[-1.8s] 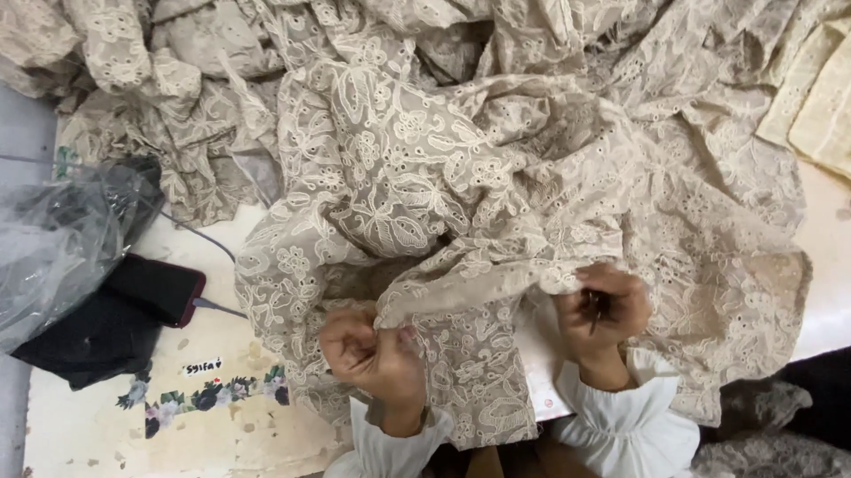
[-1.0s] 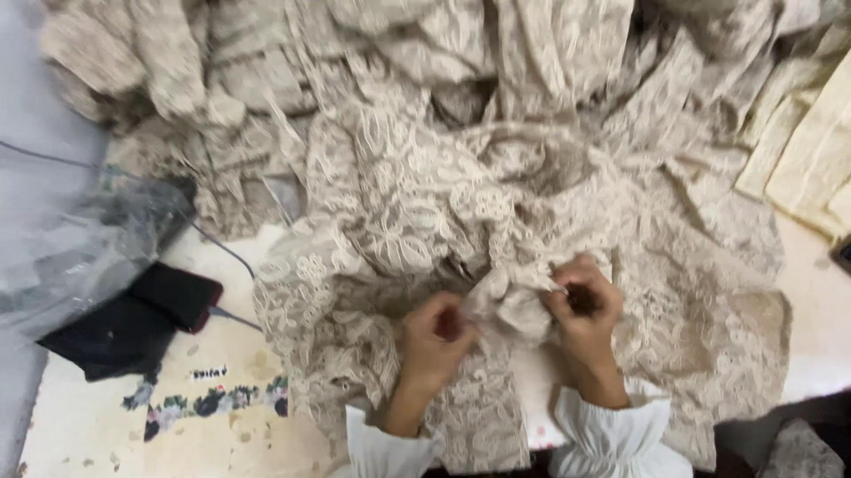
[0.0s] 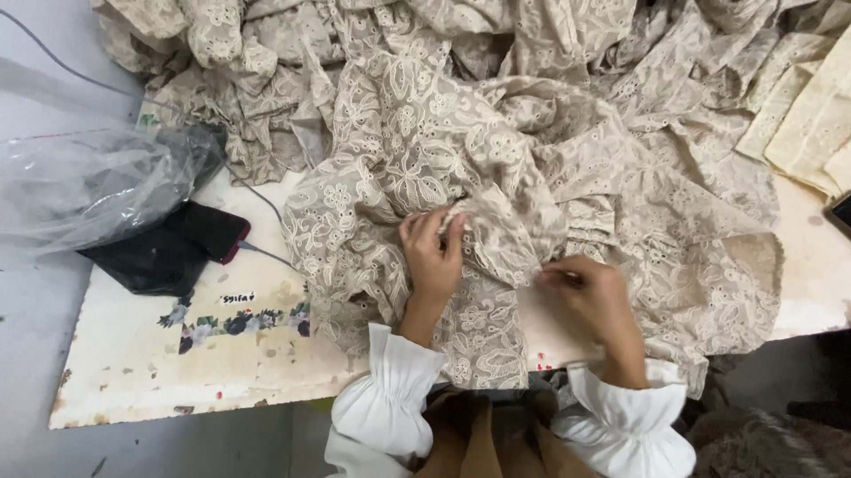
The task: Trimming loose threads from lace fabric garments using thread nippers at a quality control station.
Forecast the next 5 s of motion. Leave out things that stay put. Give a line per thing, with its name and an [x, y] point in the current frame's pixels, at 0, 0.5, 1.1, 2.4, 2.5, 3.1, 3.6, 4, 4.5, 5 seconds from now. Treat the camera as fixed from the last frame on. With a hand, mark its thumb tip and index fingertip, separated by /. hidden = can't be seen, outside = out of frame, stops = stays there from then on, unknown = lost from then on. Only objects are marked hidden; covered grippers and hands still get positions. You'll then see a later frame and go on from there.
beige embroidered lace garment: [499, 219] [496, 227] [505, 238] [504, 259] [505, 257] [508, 253] [505, 256] [507, 258] [508, 251] [502, 243]
small dark thread nippers: [565, 276] [622, 285] [708, 299] [542, 352] [542, 338] [592, 306] [591, 317] [590, 326] [579, 375] [569, 383]
left hand: [459, 218]/[455, 215] [435, 214]/[436, 208] [534, 411]/[546, 395] [486, 356]/[459, 349] [490, 352]/[475, 308] [484, 357]/[469, 329] [499, 358]/[480, 333] [490, 357]/[479, 328] [467, 375]/[416, 360] [440, 334]/[445, 350]
right hand: [555, 288]/[545, 270] [592, 288]/[582, 280] [678, 267]/[682, 261] [482, 346]/[476, 305] [485, 341]/[481, 316] [535, 305]/[537, 290] [604, 375]/[605, 365] [569, 338]/[536, 302] [559, 321]/[566, 320] [529, 382]/[534, 359]

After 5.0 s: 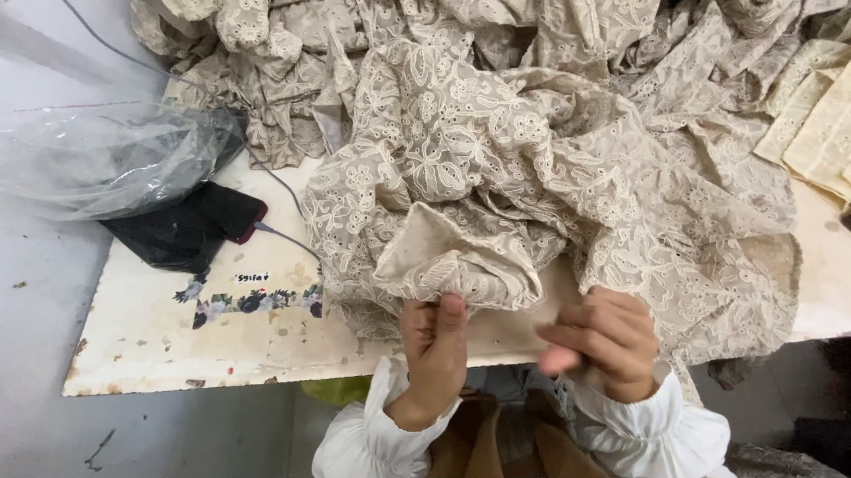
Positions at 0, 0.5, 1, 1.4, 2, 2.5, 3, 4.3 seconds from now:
small dark thread nippers: [581, 349] [570, 355] [556, 306] [555, 314] [563, 312] [651, 326] [549, 304] [558, 333]
left hand: [455, 298]/[458, 316] [490, 309]/[465, 349] [474, 316]/[457, 298] [469, 312]/[448, 288] [476, 313]/[465, 301] [469, 310]/[454, 278] [465, 310]/[436, 273] [458, 314]/[450, 295]
right hand: [540, 348]/[546, 328] [530, 310]/[536, 296] [550, 311]/[574, 292] [534, 328]/[548, 308] [546, 323]/[550, 313] [589, 335]/[591, 331] [533, 319]/[540, 300] [518, 325]/[523, 290]

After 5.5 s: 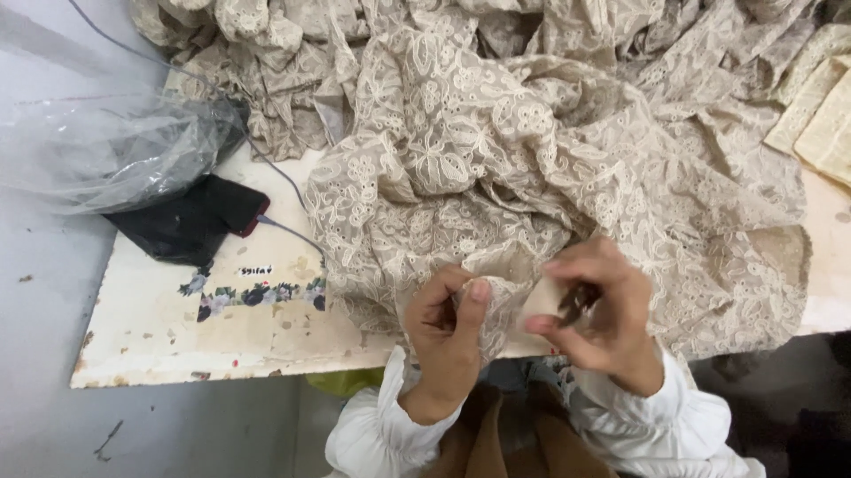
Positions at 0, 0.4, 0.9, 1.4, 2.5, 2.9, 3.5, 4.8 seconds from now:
beige embroidered lace garment: [525, 206] [525, 208] [524, 209] [524, 206] [516, 214] [520, 225] [516, 208] [509, 161]
small dark thread nippers: [574, 303] [569, 311] [534, 296] [558, 308] [630, 324] [618, 343] [658, 276] hidden
left hand: [479, 284]/[479, 311] [494, 292]/[500, 289] [483, 289]/[492, 297] [482, 293]/[490, 305] [414, 310]/[412, 320] [430, 317]/[420, 292] [476, 273]/[470, 296] [392, 162]/[358, 142]
right hand: [532, 322]/[549, 277] [526, 300]/[534, 303] [519, 305]/[531, 287] [538, 324]/[559, 282] [598, 285]/[603, 272] [585, 305]/[580, 295] [595, 253]/[595, 273] [614, 171]/[611, 155]

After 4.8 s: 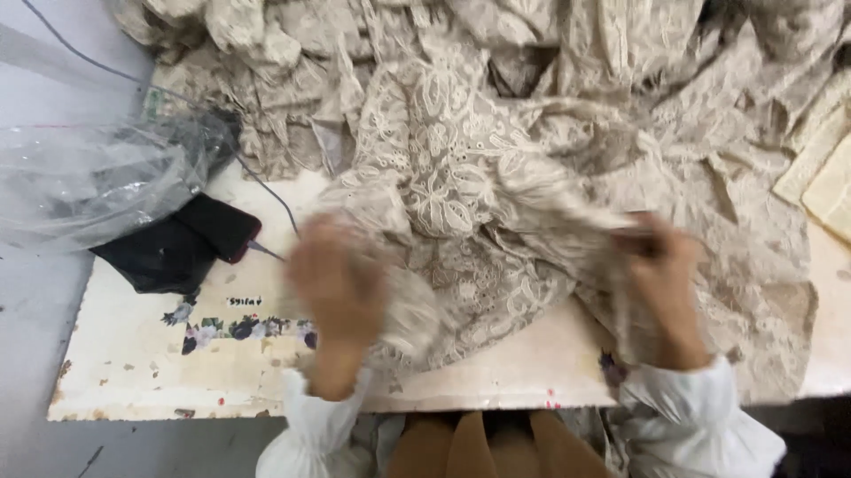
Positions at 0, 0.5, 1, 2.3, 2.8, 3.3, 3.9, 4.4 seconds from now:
beige embroidered lace garment: [519, 239] [528, 179] [512, 182] [593, 168] [586, 180] [511, 257] [420, 281] [459, 255]
left hand: [396, 253]/[359, 218] [206, 121]/[201, 114] outside outside outside [542, 219]/[522, 170] [205, 277]/[168, 271] [417, 211]/[393, 164]

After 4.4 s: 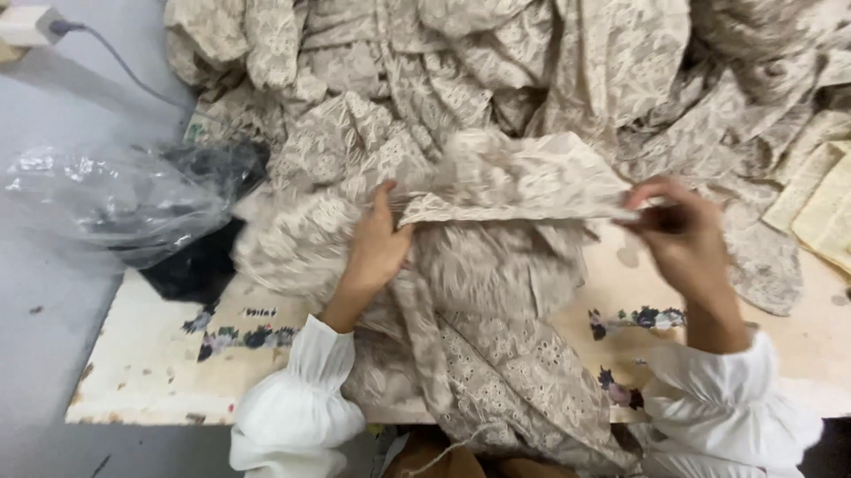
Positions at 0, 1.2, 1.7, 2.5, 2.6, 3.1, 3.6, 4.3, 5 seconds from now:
beige embroidered lace garment: [452, 259] [479, 223] [499, 231] [499, 229] [498, 225] [485, 243] [475, 247] [485, 256] [480, 257]
small dark thread nippers: hidden [637, 359] [632, 344] [593, 315] [609, 328] [633, 333] [617, 305] [589, 275] [647, 244]
left hand: [415, 222]/[396, 181] [534, 281]/[525, 282] [546, 287]/[534, 286] [548, 291]/[537, 285] [553, 290]/[543, 284] [436, 246]/[439, 247] [469, 266]/[463, 273] [502, 272]/[461, 238] [461, 267]/[500, 230]
right hand: [622, 210]/[625, 211] [593, 328]/[591, 322] [603, 371]/[621, 320] [588, 318]/[599, 309] [594, 329]/[604, 317] [604, 297]/[602, 297] [573, 274]/[578, 268] [548, 275]/[539, 266] [600, 221]/[598, 185]

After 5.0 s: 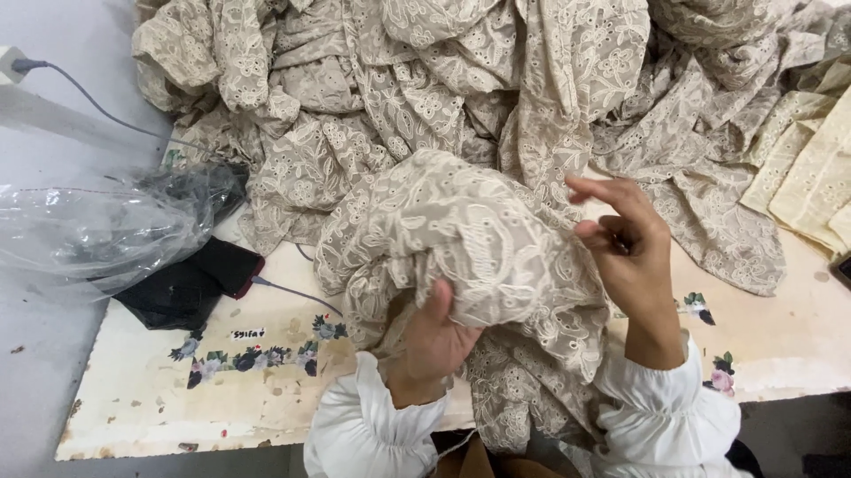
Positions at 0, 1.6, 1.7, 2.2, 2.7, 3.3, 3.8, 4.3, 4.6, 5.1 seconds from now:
beige embroidered lace garment: [459, 266] [458, 234] stops
small dark thread nippers: [620, 242] [568, 225] [560, 225] [568, 226] [544, 238] [593, 293] [600, 283] [564, 230] [545, 236] [540, 236]
left hand: [440, 277]/[477, 236] [477, 275]/[473, 297] [484, 271]/[481, 267] [488, 271]/[488, 233] [484, 268]/[488, 245] [496, 255]/[483, 221] [501, 262]/[483, 223] [491, 257]/[465, 221] [494, 263]/[462, 218] [495, 262]/[458, 212]
right hand: [572, 223]/[568, 185] [574, 222]/[584, 210] [561, 223]/[579, 210] [534, 237]/[553, 217] [520, 253]/[535, 228] [540, 270]/[535, 281] [549, 265]/[547, 258] [550, 240]/[569, 209] [523, 246]/[537, 233] [523, 245]/[532, 233]

